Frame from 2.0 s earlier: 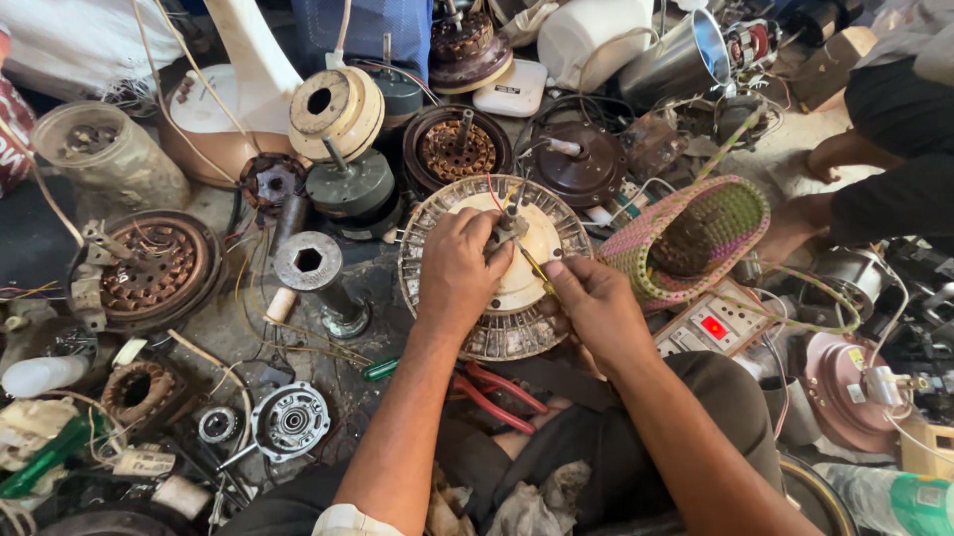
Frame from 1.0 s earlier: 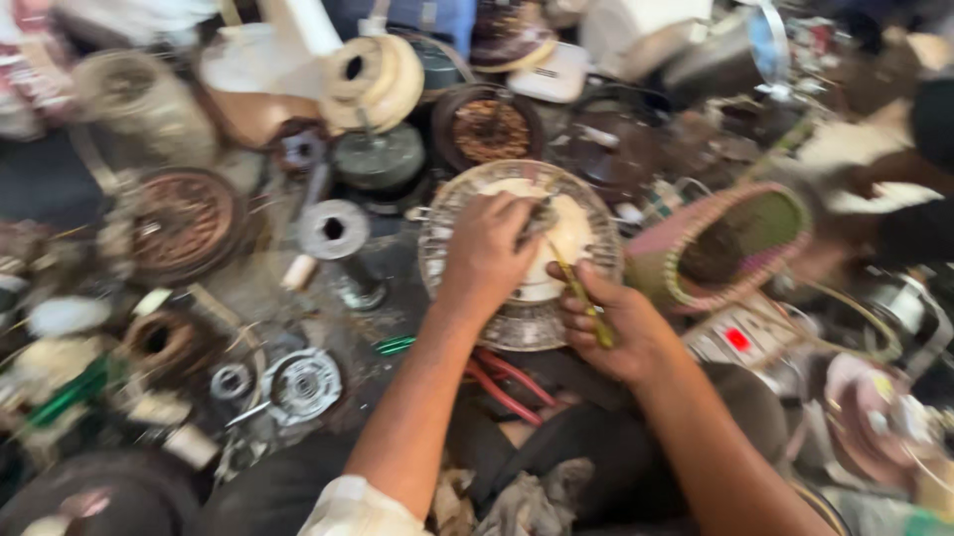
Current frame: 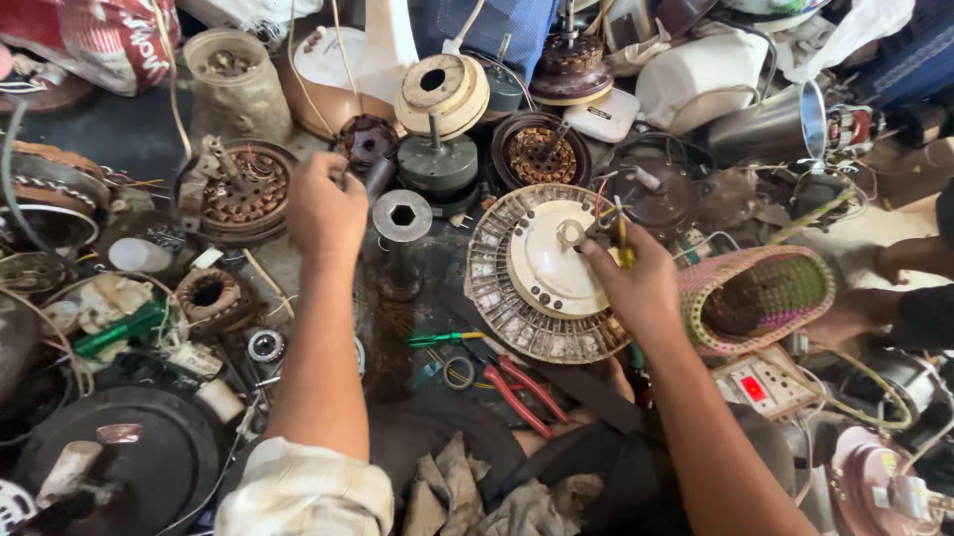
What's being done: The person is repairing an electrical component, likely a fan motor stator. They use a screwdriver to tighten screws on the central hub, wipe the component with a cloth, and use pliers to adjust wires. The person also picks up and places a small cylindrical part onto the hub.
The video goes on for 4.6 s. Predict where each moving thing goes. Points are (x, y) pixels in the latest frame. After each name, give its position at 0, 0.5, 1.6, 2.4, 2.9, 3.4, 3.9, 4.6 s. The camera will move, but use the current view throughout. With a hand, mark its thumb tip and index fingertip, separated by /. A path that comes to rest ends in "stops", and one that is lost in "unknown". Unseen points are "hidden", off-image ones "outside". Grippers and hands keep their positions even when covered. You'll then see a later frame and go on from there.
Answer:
cream ceiling fan motor: (563, 261) (565, 259) (564, 260) (673, 318) (738, 506) (775, 344) (751, 303) (583, 418)
small yellow tester screwdriver: (622, 235) (621, 251) (612, 231) outside hidden outside outside hidden
left hand: (351, 163)/(340, 151) (311, 136)/(306, 125) (522, 202)/(523, 188) (685, 517)/(660, 374) outside/(747, 445) (593, 361)/(722, 513) (506, 342)/(620, 416) (507, 331)/(589, 325)
right hand: (587, 248)/(611, 225) (597, 248)/(619, 231) (580, 238)/(607, 240) (875, 287)/(820, 255) unknown

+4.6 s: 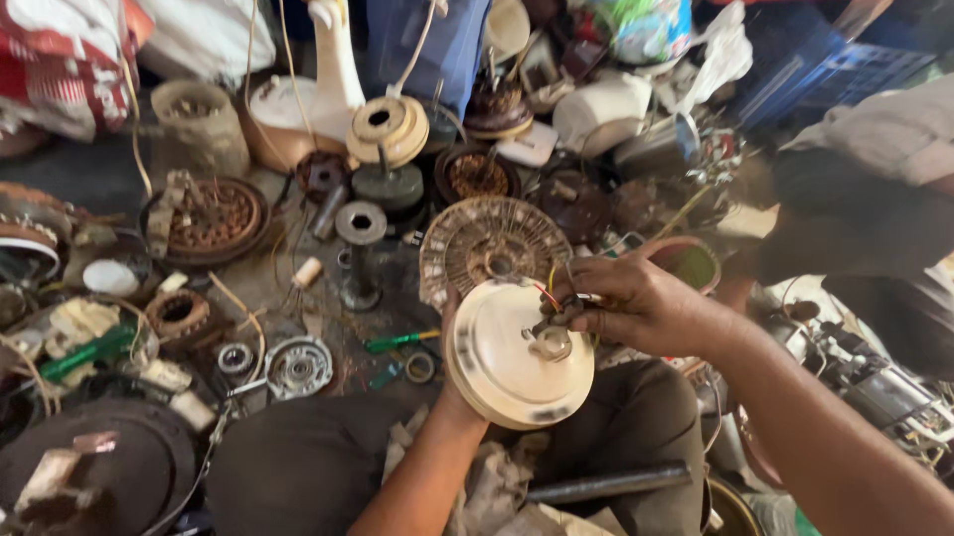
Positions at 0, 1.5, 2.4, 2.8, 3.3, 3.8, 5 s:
cream ceiling fan motor: (519, 351) (508, 253) (504, 245) (502, 245) (504, 246) (503, 248) (513, 248)
small yellow tester screwdriver: hidden hidden (530, 205) (524, 206) (527, 210) (573, 199) (554, 287)
left hand: (454, 286)/(513, 273) (468, 231)/(472, 216) (470, 259)/(448, 243) (470, 256)/(450, 241) (469, 257)/(449, 241) (469, 257)/(447, 242) (521, 237)/(511, 211)
right hand: (573, 326)/(555, 295) (556, 235)/(536, 244) (510, 215)/(520, 223) (505, 212)/(520, 216) (507, 215)/(516, 214) (547, 200)/(552, 215) (565, 286)/(574, 255)

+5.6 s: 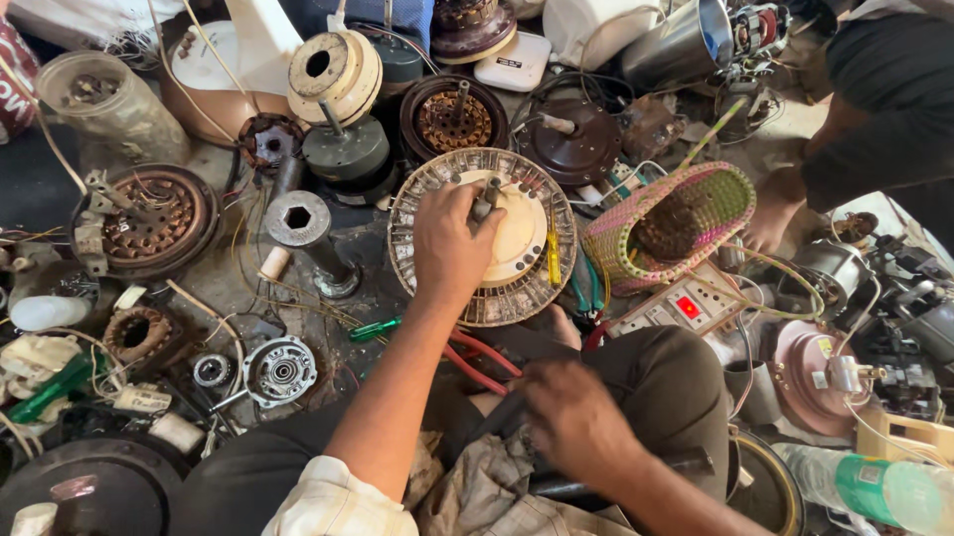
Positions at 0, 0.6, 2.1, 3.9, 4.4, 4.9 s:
cream ceiling fan motor: (492, 228) (495, 237) (519, 240) (494, 203) (482, 204) (489, 215)
long screwdriver with green handle and yellow shaft: hidden hidden (831, 212) hidden hidden (665, 19)
left hand: (502, 215)/(481, 191) (454, 200)/(435, 193) (510, 198)/(470, 168) (506, 190)/(499, 158) (493, 194)/(489, 163) (497, 204)/(498, 164)
right hand: (530, 428)/(524, 391) (499, 441)/(493, 413) outside unknown

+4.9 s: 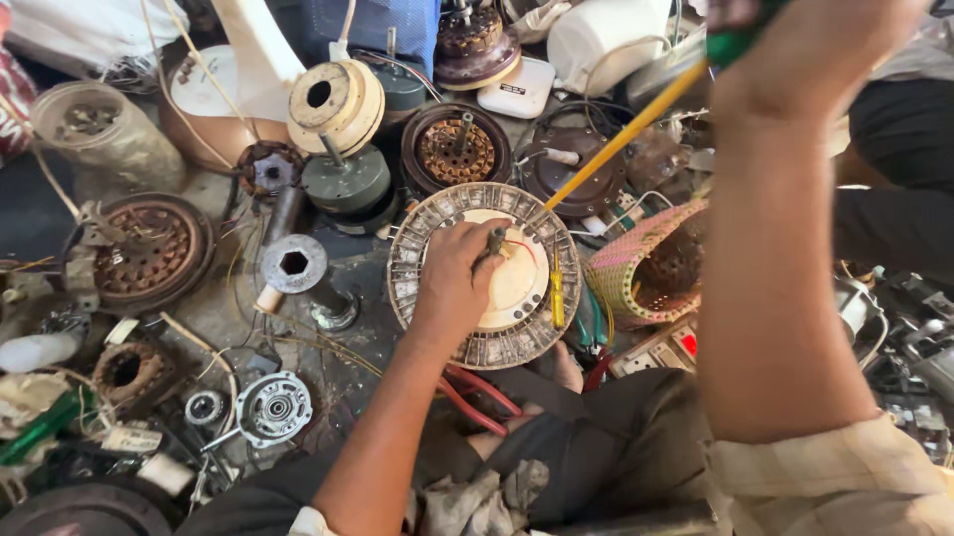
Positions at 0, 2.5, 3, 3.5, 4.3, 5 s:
long screwdriver with green handle and yellow shaft: (678, 86) hidden (502, 84) (827, 135) (723, 205) (708, 219)
left hand: (499, 262)/(501, 222) (477, 244)/(445, 208) (473, 245)/(444, 211) (513, 273)/(501, 216) (552, 340)/(533, 315) (542, 329)/(529, 323)

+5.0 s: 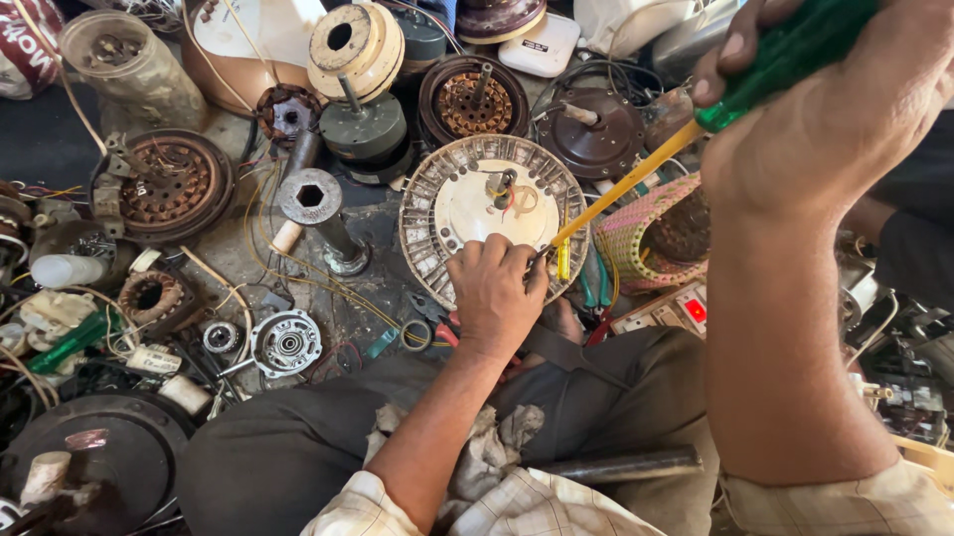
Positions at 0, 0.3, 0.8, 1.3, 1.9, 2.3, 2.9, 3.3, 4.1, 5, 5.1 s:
long screwdriver with green handle and yellow shaft: (698, 128) (697, 137) (681, 132) (668, 163) (704, 128) (561, 105) (544, 112) (544, 125) (502, 83) (674, 352) (602, 401)
left hand: (541, 263)/(530, 258) (526, 244)/(484, 204) (530, 201)/(474, 143) (518, 196)/(466, 137) (433, 230)/(403, 185) (448, 234)/(447, 212) (443, 239)/(451, 212) (443, 240)/(453, 212) (514, 202)/(444, 157) (508, 190)/(491, 151) (513, 185)/(500, 156)
right hand: (914, 17)/(802, 38) outside/(796, 28) outside/(805, 49) (841, 96)/(777, 128) outside/(839, 8) outside outside/(642, 8) outside/(634, 22) outside/(587, 9) (903, 364)/(739, 306) (732, 435)/(637, 371)

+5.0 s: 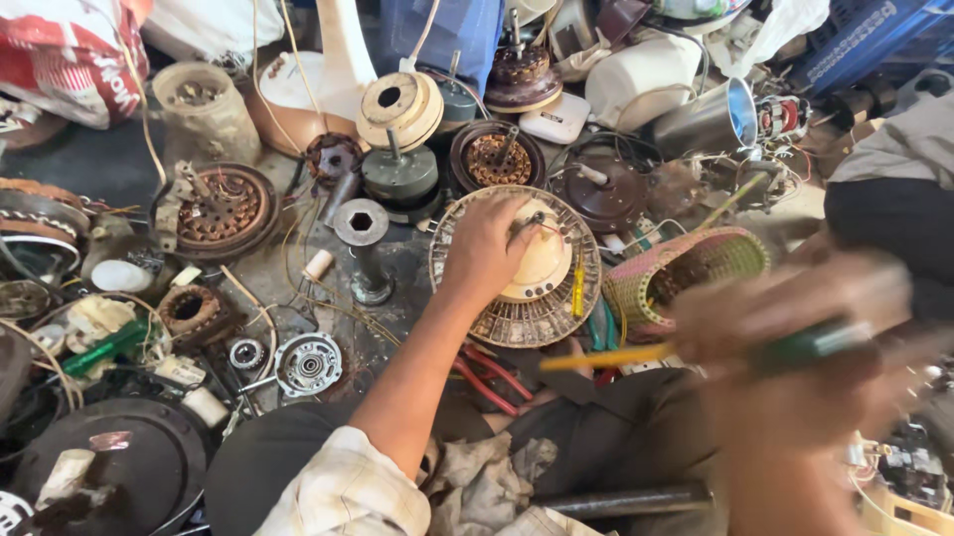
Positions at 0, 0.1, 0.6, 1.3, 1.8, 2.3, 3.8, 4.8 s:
long screwdriver with green handle and yellow shaft: (701, 353) (638, 393) (515, 435) stops
left hand: (535, 232)/(522, 198) (539, 228)/(530, 202) (473, 238)/(454, 217) (457, 318)/(463, 322) (484, 264)/(464, 241) (489, 263)/(453, 232) (529, 217)/(499, 224) (530, 239)/(530, 217)
right hand: (890, 364)/(751, 324) (752, 426)/(662, 381) (539, 263)/(559, 237) (531, 215)/(545, 217) (527, 215)/(545, 214) (548, 218)/(556, 201) (577, 307)/(590, 282) (583, 306)/(593, 285)

